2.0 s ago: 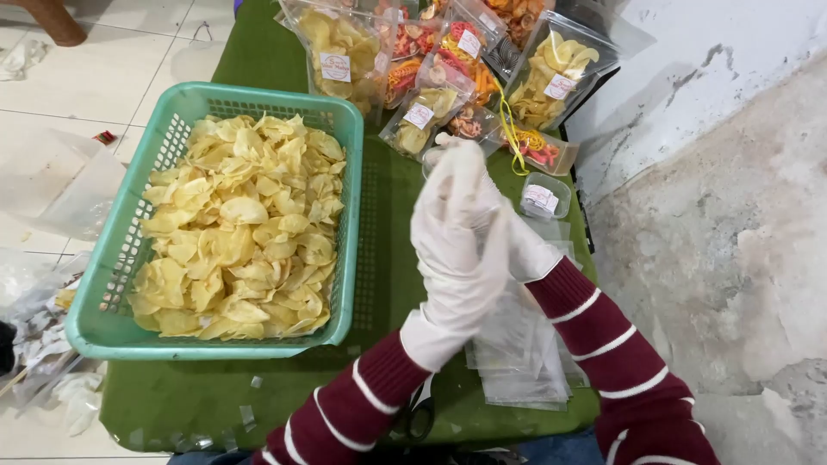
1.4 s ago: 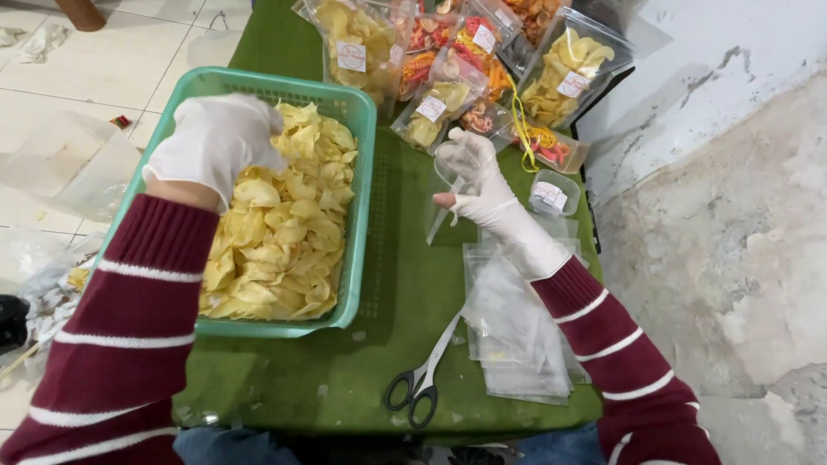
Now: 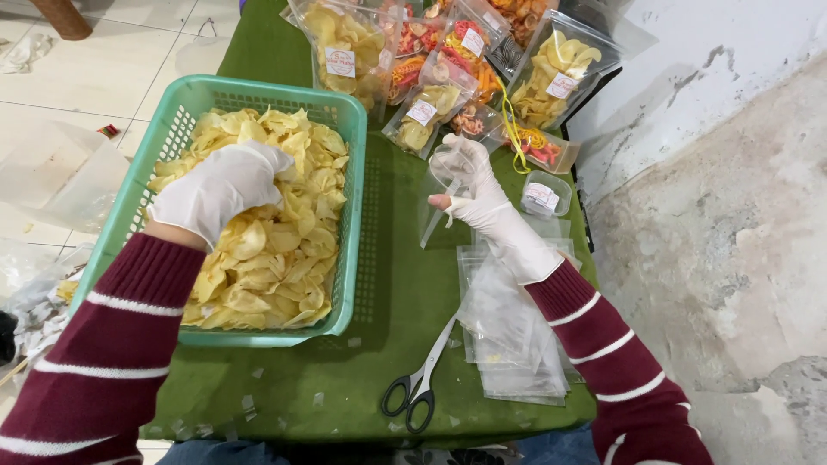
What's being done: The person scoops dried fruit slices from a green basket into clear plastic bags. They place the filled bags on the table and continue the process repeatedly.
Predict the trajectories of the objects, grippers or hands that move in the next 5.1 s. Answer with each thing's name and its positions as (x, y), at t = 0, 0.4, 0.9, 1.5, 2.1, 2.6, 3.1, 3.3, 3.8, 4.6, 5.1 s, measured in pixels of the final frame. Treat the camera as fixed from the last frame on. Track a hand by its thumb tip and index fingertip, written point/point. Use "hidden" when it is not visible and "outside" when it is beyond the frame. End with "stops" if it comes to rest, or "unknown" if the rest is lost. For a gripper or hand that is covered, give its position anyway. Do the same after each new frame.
handful of dried yellow slices: hidden (305, 110) (457, 126) (441, 180) hidden hidden hidden hidden hidden hidden hidden
handful of dried yellow slices: hidden hidden hidden hidden hidden hidden hidden hidden hidden (453, 141) (454, 169)
left hand: (286, 201)/(294, 167) (329, 145)/(327, 134) (483, 157)/(477, 128) (457, 157)/(466, 148) (344, 195)/(350, 153) (313, 229)/(321, 187) (314, 212)/(313, 189) (312, 242)/(325, 191) (308, 192)/(313, 175) (460, 146)/(458, 125) (455, 169)/(455, 154)
right hand: (426, 198)/(451, 139) (430, 200)/(448, 144) (420, 205)/(439, 155) (412, 210)/(433, 154) (429, 201)/(451, 143) (428, 203)/(455, 145) (426, 201)/(453, 142) (429, 203)/(454, 144) (426, 203)/(450, 143) (426, 209)/(452, 149) (421, 210)/(450, 149)

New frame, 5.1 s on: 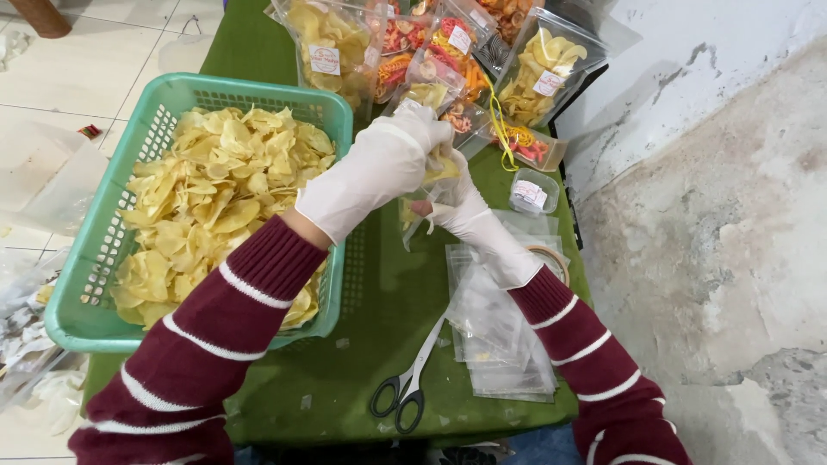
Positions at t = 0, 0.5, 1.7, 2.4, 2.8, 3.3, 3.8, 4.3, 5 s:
clear plastic zip bag: (420, 207) (416, 209) (426, 195) (435, 198) (416, 214) (425, 223) (419, 213) (409, 216) (410, 215)
left hand: (439, 167)/(440, 152) (434, 144)/(431, 141) (447, 143)/(427, 57) (406, 215)/(414, 186) (438, 147)/(429, 116) (445, 196)/(441, 181) (427, 183)/(427, 172) (376, 175)/(363, 137) (290, 247)/(312, 194)
right hand: (406, 209)/(434, 147) (406, 206)/(429, 148) (431, 190)/(454, 120) (461, 150)/(474, 103) (431, 182)/(436, 119) (449, 186)/(455, 187) (427, 203)/(437, 208) (429, 205)/(443, 209) (435, 203)/(441, 201)

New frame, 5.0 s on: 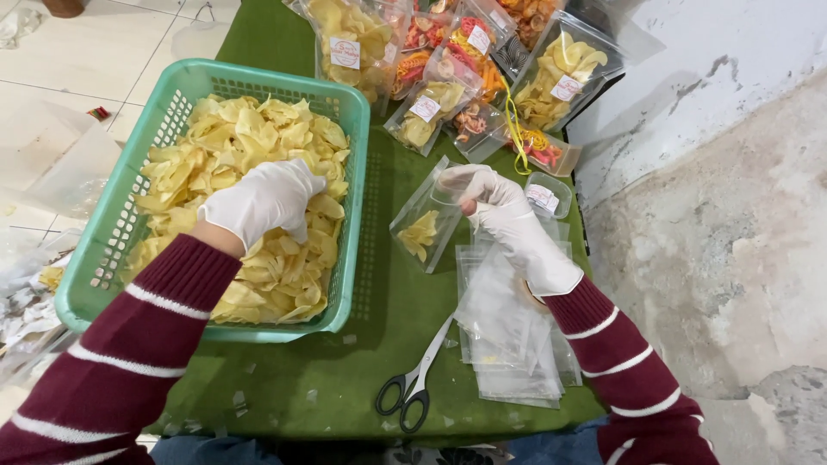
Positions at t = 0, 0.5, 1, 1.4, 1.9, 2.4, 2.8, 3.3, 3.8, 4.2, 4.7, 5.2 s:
handful of dried yellow slices: hidden hidden hidden hidden hidden (305, 126) (372, 107) (462, 132) (461, 137) (466, 129) (452, 145) (446, 173)
left hand: (301, 241)/(325, 188) (306, 214)/(323, 180) (298, 213)/(322, 182) (302, 199)/(321, 169) (310, 191)/(321, 162) (327, 156)/(320, 112) (389, 111)/(384, 73) (485, 135)/(486, 102) (472, 144)/(482, 108) (479, 141)/(490, 99) (473, 147)/(473, 106) (455, 178)/(470, 156)

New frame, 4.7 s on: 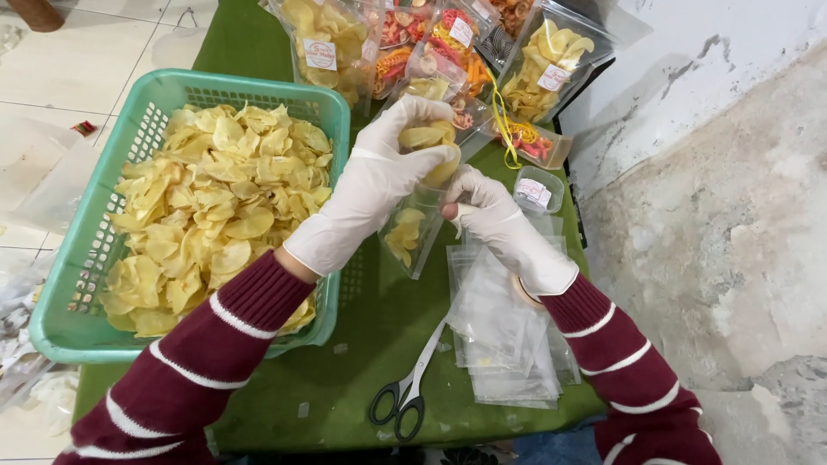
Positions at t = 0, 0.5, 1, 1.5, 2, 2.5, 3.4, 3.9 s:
clear plastic zip bag: (413, 225) (414, 223) (414, 224) (421, 214) (428, 216) (431, 212) (431, 212) (430, 218)
handful of dried yellow slices: (432, 149) (429, 177) (429, 191) hidden hidden hidden hidden hidden
small dried slice fragment: hidden hidden hidden (394, 195) (394, 195) (398, 175) (408, 137) hidden
left hand: (453, 149)/(451, 108) (438, 181)/(453, 158) (450, 197)/(438, 171) (442, 107)/(415, 136) (366, 236)/(389, 197) (412, 192)/(408, 178) (403, 157)/(396, 143) (461, 170)/(458, 153)
right hand: (440, 215)/(449, 214) (436, 211)/(448, 211) (432, 210)/(439, 201) (443, 203)/(458, 208) (445, 212)/(453, 209) (449, 204)/(457, 203) (450, 203)/(458, 203) (458, 206)/(468, 203)

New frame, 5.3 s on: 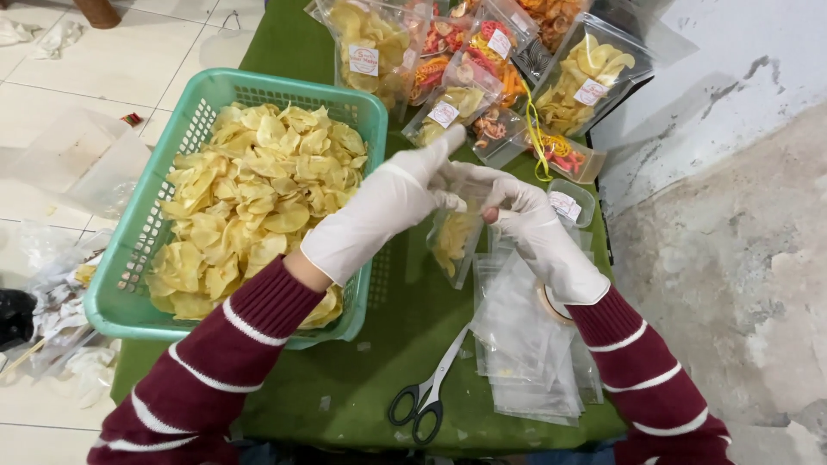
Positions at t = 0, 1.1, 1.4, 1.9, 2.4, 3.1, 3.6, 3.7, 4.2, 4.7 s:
handful of dried yellow slices: hidden (319, 142) (426, 142) (472, 177) (470, 189) (469, 191) (473, 193) (472, 192) (471, 181) (468, 189)
left hand: (456, 202)/(466, 129) (335, 163)/(339, 153) (428, 119)/(426, 103) (492, 160)/(483, 142) (481, 174)/(490, 161) (492, 176)/(486, 158) (494, 174)/(498, 161) (489, 171)/(491, 155) (478, 156)/(486, 138) (479, 153)/(487, 136)
right hand: (460, 214)/(471, 223) (468, 210)/(476, 213) (474, 215)/(484, 221) (470, 215)/(481, 212) (473, 221)/(482, 218) (466, 222)/(476, 219) (476, 222)/(485, 217) stops

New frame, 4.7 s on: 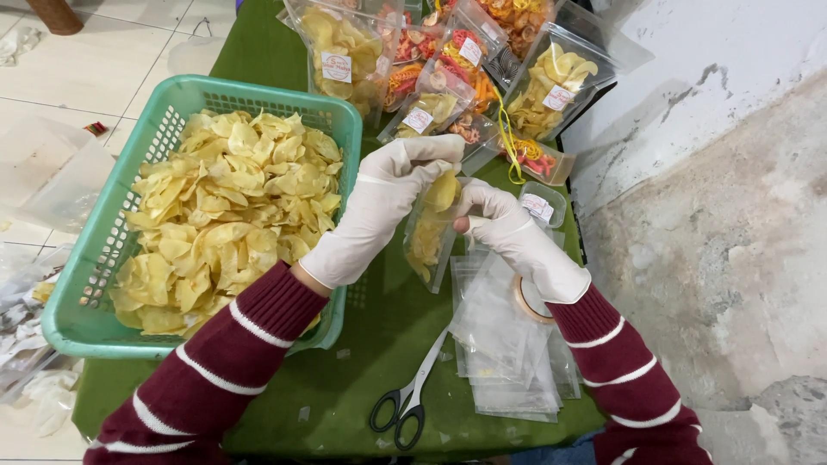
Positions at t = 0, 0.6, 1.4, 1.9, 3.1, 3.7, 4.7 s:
clear plastic zip bag: (432, 234) (433, 229) (435, 224) (458, 210) (438, 224) (444, 214) (401, 169)
left hand: (451, 158)/(458, 141) (449, 176)/(452, 160) (439, 190)/(438, 185) (448, 181)/(448, 175) (428, 158)/(429, 150) (435, 154)/(437, 146) (343, 90)/(351, 105)
right hand: (451, 226)/(459, 224) (443, 210)/(456, 175) (465, 200)/(468, 191) (485, 185)/(489, 174) (458, 201)/(458, 199) (467, 195)/(467, 190) (454, 247)/(421, 219)

